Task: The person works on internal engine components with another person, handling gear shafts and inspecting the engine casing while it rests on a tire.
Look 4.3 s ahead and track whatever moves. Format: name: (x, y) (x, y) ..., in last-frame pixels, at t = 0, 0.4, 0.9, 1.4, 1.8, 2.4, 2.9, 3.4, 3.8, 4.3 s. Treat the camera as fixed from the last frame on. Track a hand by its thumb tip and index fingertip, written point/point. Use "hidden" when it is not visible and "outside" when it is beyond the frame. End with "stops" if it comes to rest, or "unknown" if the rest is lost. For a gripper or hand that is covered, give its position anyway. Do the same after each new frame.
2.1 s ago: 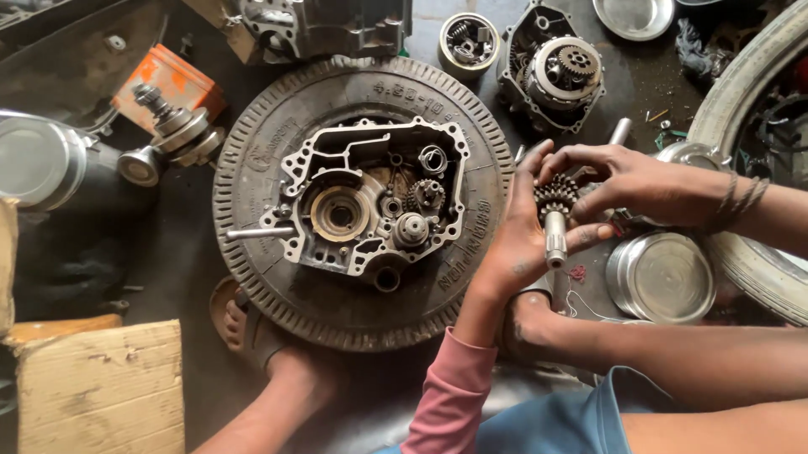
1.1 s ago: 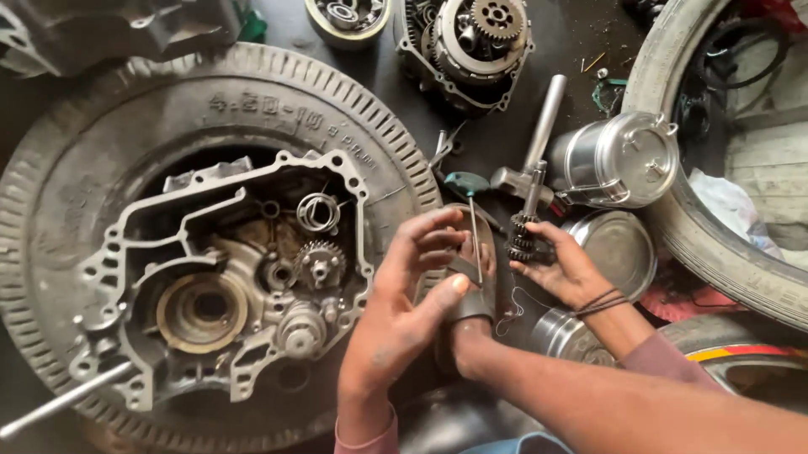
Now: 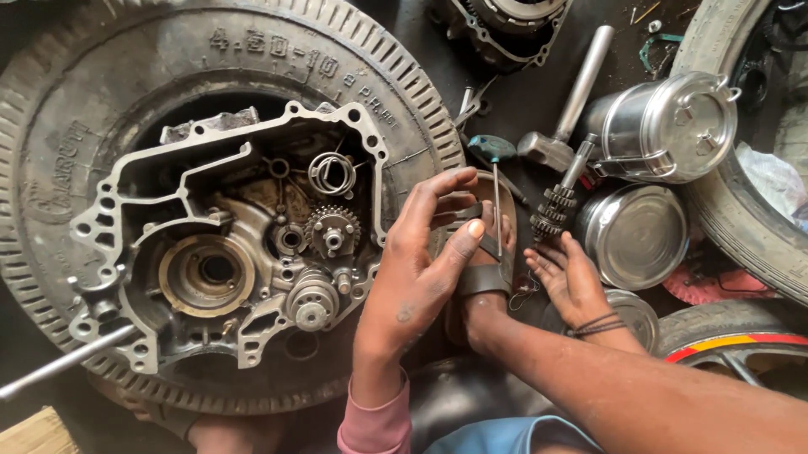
open engine crankcase half: (230, 237) (230, 237) (230, 237) (230, 237) (230, 237) (210, 245) (247, 218) (248, 219) (241, 184) (240, 188)
left hand: (481, 228)/(471, 173) (487, 228)/(476, 173) (525, 275)/(513, 213) outside outside (181, 338)/(188, 319) (194, 287)/(195, 279) (213, 281)/(227, 241) (233, 243)/(235, 231) (229, 261)/(237, 258)
right hand: (567, 234)/(545, 237) (563, 232)/(552, 247) (529, 211)/(518, 218) (491, 224)/(469, 210) (398, 363)/(358, 306) (331, 235)/(269, 238) (342, 241)/(292, 230) (350, 247)/(296, 236) (317, 235)/(313, 225) (330, 256)/(321, 249)

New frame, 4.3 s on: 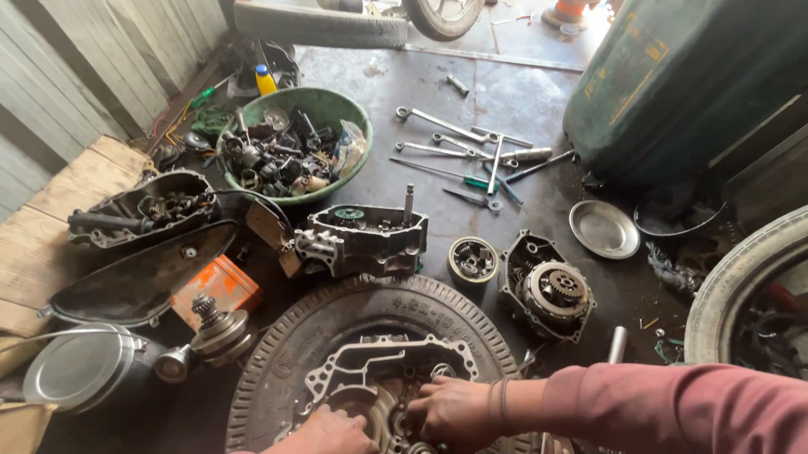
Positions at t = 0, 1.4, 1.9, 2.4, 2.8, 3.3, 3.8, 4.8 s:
left hand: (359, 453)/outside outside outside/(443, 450) outside/(435, 446) (455, 442)/(446, 430) (432, 439)/(435, 414) outside/(425, 451) outside
right hand: outside/(441, 449) (612, 380)/(603, 358) (561, 373)/(548, 369) (566, 342)/(556, 339) (528, 430)/(509, 413) (480, 438)/(479, 439) (567, 404)/(557, 400) outside

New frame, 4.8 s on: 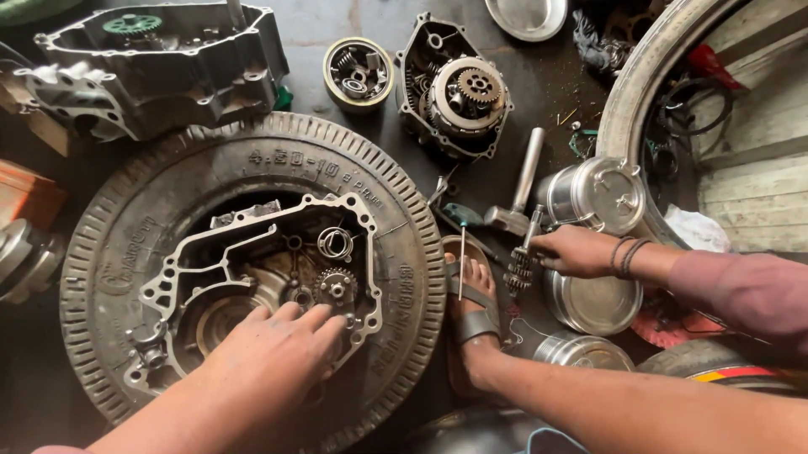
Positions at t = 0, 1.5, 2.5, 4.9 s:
gear shaft with large gears: (336, 286) (336, 286) (306, 310) hidden
open engine crankcase half: (259, 290) (274, 315) (268, 310) hidden
left hand: (310, 385)/(333, 333) (302, 365)/(292, 332) (252, 346)/(262, 317) unknown
right hand: (544, 263)/(532, 249) (451, 140)/(442, 126) (358, 295)/(298, 296) unknown

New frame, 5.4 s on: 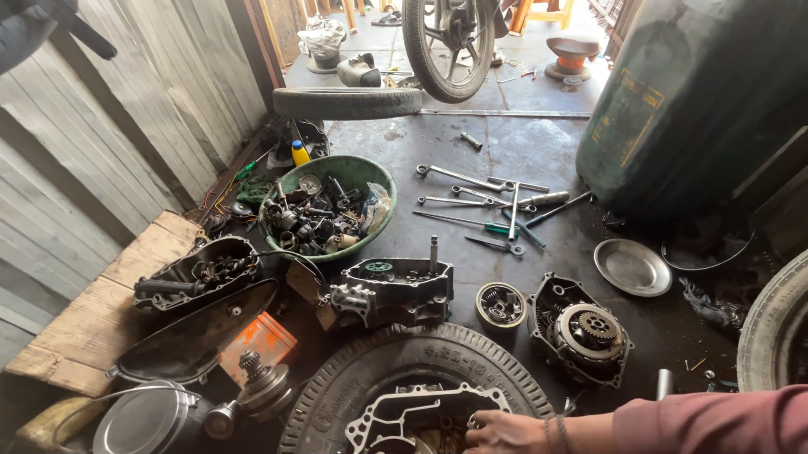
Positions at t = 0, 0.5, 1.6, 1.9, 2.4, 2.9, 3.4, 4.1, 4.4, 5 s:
right hand: (475, 420)/(466, 438) outside/(466, 447) outside outside outside outside outside outside outside outside

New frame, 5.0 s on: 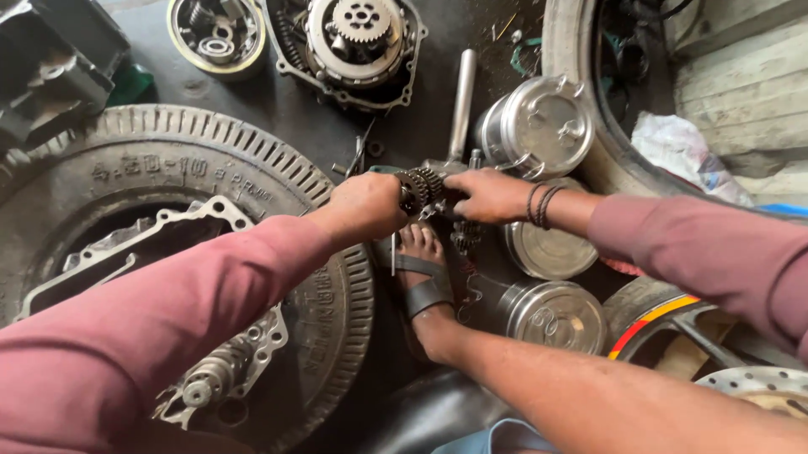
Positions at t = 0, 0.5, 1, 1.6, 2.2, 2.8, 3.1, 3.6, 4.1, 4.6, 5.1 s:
gear shaft with large gears: (423, 190) (372, 206) (287, 418) outside outside outside outside outside outside outside outside
left hand: (399, 215)/(386, 206) (331, 249)/(315, 235) outside/(230, 440) outside outside outside outside outside outside outside outside
right hand: (459, 205)/(446, 182) (417, 230)/(350, 157) outside/(250, 409) outside/(247, 451) outside/(247, 447) outside outside outside outside outside outside

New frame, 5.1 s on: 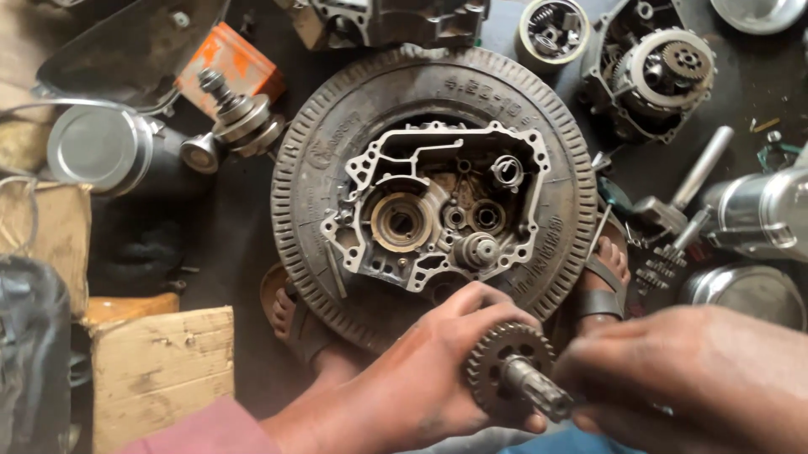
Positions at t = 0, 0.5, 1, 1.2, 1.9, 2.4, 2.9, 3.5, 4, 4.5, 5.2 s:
gear shaft with large gears: (513, 371) (522, 358) (521, 362) (522, 362) (517, 342) (510, 347) (525, 341) (496, 302) (523, 320) (510, 307) (511, 293)
left hand: (540, 435)/(536, 342) (547, 419)/(529, 315) (550, 441)/(532, 334) (550, 445)/(538, 356) (550, 428)/(532, 296) (548, 436)/(536, 299) (568, 426)/(543, 289) (525, 356)/(536, 297) (513, 380)/(508, 258) (498, 373)/(493, 265) (503, 375)/(501, 271)
right hand: (597, 434)/(576, 405) (582, 407)/(597, 375) (611, 389)/(568, 323) (597, 381)/(555, 321) (570, 360)/(581, 339) (578, 384)/(519, 335) (587, 345)/(621, 336) (557, 344)/(501, 250) (578, 333)/(550, 282) (568, 292)/(572, 285) (577, 286)/(552, 254)

